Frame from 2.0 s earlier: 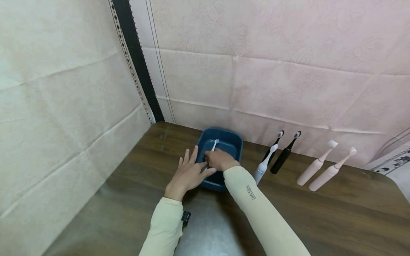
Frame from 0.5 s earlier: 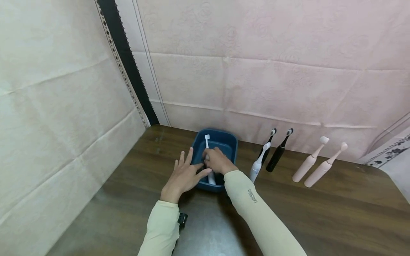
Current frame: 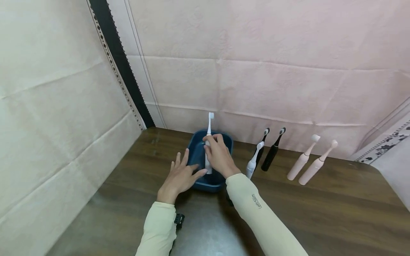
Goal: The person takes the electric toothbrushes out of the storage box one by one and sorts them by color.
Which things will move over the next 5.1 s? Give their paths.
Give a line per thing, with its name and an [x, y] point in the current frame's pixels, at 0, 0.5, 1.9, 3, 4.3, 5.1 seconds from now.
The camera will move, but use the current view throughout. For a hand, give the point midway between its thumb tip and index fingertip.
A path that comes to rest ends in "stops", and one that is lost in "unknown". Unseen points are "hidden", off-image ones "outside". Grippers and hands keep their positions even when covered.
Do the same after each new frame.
white electric toothbrush: [208, 146] [218, 140] [256, 158] [288, 154] [267, 164] [267, 164]
right hand: [202, 143] [211, 140] [248, 161] [281, 154] [261, 164] [261, 165]

